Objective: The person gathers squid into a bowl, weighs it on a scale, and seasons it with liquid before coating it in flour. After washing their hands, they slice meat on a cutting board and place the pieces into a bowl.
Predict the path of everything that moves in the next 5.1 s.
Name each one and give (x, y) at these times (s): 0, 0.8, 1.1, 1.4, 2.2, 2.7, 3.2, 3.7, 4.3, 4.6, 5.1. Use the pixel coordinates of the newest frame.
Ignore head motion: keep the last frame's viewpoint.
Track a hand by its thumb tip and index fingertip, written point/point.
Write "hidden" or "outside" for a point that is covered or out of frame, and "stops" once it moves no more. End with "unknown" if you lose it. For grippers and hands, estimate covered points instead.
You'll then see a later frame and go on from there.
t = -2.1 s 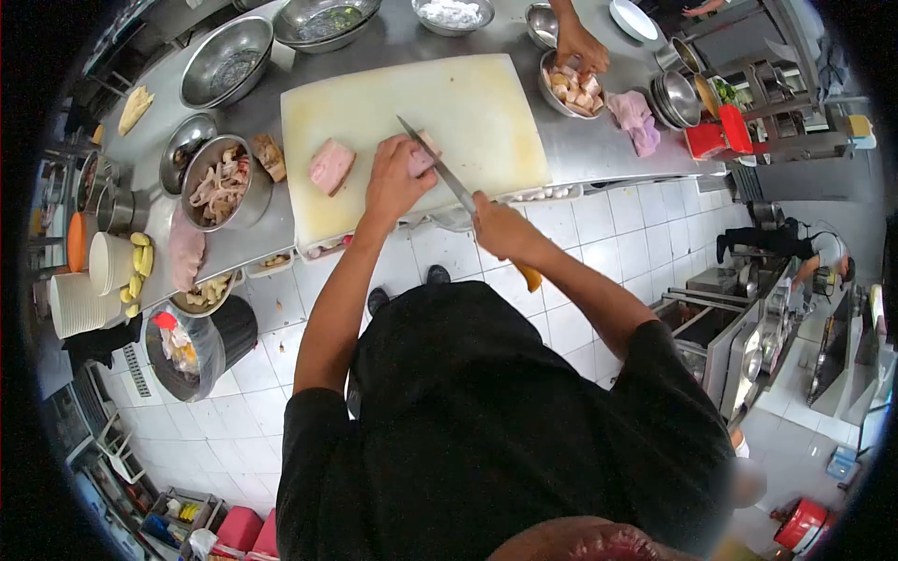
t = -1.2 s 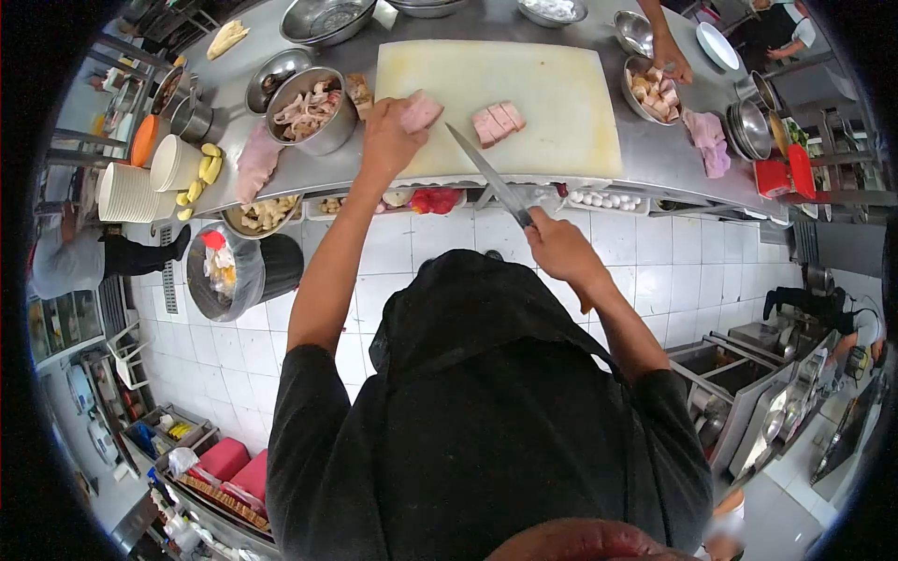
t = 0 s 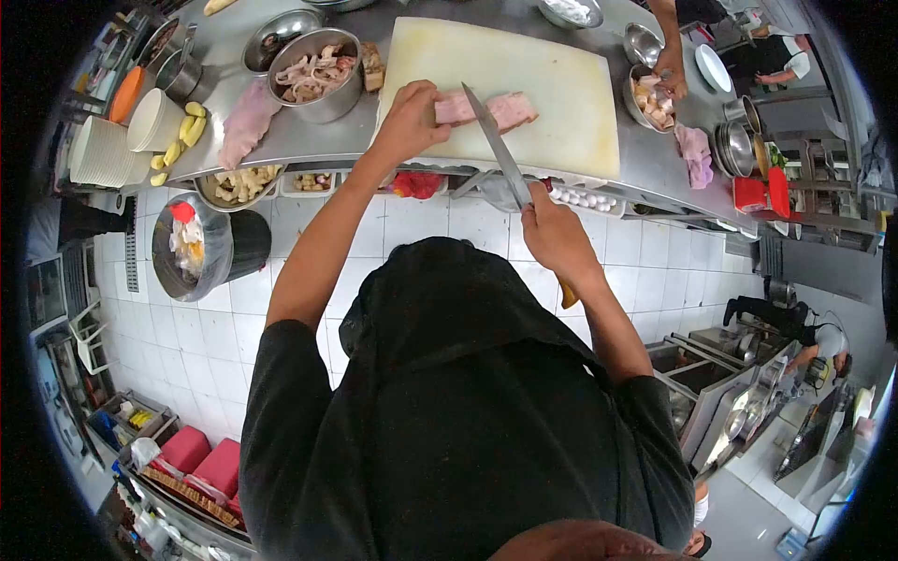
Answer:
knife with yellow handle: (521, 192) (496, 185) (481, 160) (486, 165) (486, 184) (472, 172) (516, 170) (512, 175) (506, 176) (562, 178) (571, 112)
left hand: (443, 127)/(440, 99) (446, 121)/(445, 93) (448, 126)/(446, 97) (431, 126)/(427, 98) (436, 123)/(433, 98) (436, 123)/(432, 96) (464, 119)/(460, 86) (464, 117)/(461, 90) (466, 116)/(461, 87) (476, 115)/(475, 75) (483, 118)/(486, 81)
right hand: (528, 212)/(533, 195) (498, 202)/(503, 190) (483, 172)/(489, 170) (486, 176)/(494, 172) (485, 189)/(494, 188) (471, 189)/(479, 182) (516, 180)/(523, 179) (514, 183)/(519, 182) (511, 192)/(516, 187) (570, 204)/(577, 193) (580, 143)/(590, 125)

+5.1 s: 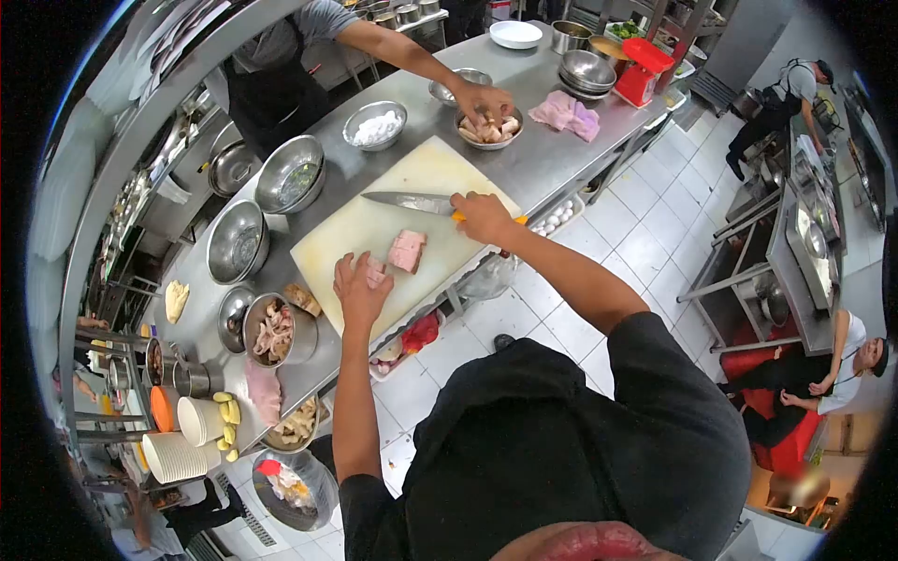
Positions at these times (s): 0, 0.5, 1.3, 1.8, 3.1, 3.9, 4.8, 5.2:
left hand: (388, 279)/(367, 255) (368, 315)/(350, 306) (337, 308)/(325, 308) (337, 309)/(326, 308) (348, 307)/(337, 304) (351, 300)/(341, 298) (422, 262)/(420, 228) (425, 250)/(423, 231)
right hand: (463, 225)/(457, 206) (420, 250)/(417, 234) (395, 271)/(385, 246) (396, 269)/(385, 250) (471, 197)/(465, 186) (581, 135)/(584, 129) (625, 180)/(624, 177) (619, 93)/(620, 93)

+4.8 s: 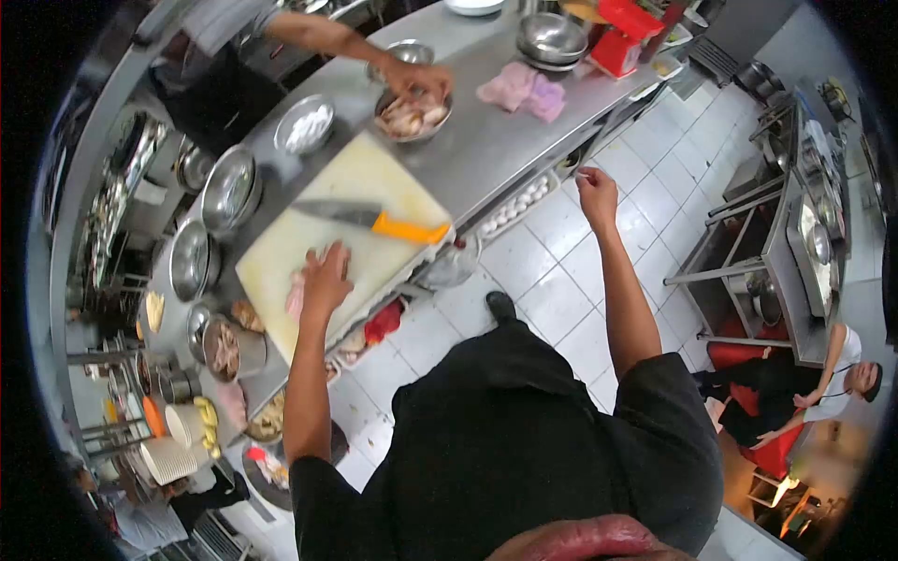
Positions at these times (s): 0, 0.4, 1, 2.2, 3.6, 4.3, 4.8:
block of pink pork: (334, 261) (332, 261) (318, 263) (331, 263) (389, 290) (375, 294) hidden
block of pink pork: (297, 295) (297, 295) (297, 295) (297, 295) hidden (278, 306) hidden
steel mixing bowl: (553, 36) (553, 36) (553, 36) (546, 52) (375, 286) (361, 289) (328, 281)
left hand: (343, 283)/(341, 246) (345, 270)/(343, 249) (335, 260)/(318, 242) (292, 275)/(302, 248) (309, 285)/(298, 274) (278, 302)/(272, 289) (262, 300)/(249, 280)
right hand: (584, 175)/(584, 171) (587, 64)/(590, 63) (583, 41)/(592, 44) (587, 37)/(581, 35) (409, 277)/(416, 262) (391, 280)/(394, 264) (352, 281)/(363, 263)

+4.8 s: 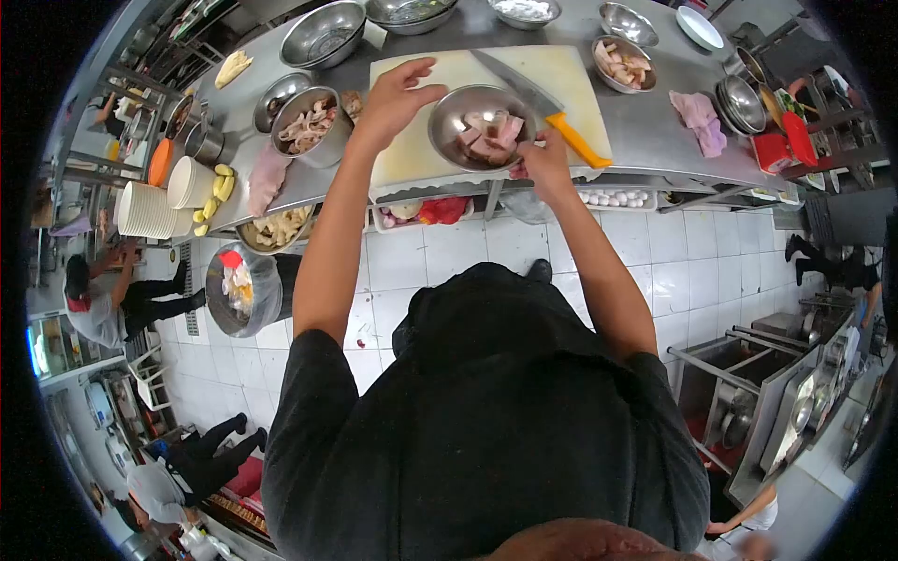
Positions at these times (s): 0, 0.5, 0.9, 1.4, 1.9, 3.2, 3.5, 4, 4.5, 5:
steel mixing bowl: (481, 128) (447, 122) stops
pork chunk with brown skin: (352, 104) (352, 104) (347, 108) (339, 115) (328, 125) (478, 558) outside hidden hidden hidden
left hand: (440, 88)/(432, 64) (376, 166)/(368, 149) (359, 114)/(363, 98) (354, 106)/(351, 92) (295, 115)/(327, 108) (472, 560)/(475, 555) outside outside (392, 500)/(385, 489) (439, 343)/(440, 334)
right hand: (519, 142)/(532, 137) (493, 157)/(494, 154) (527, 216)/(527, 212) (600, 275)/(597, 275) (546, 226)/(545, 224) (482, 341)/(486, 338) (473, 362)/(476, 357) (462, 448)/(462, 440) (510, 380)/(512, 377) (556, 342)/(556, 342)

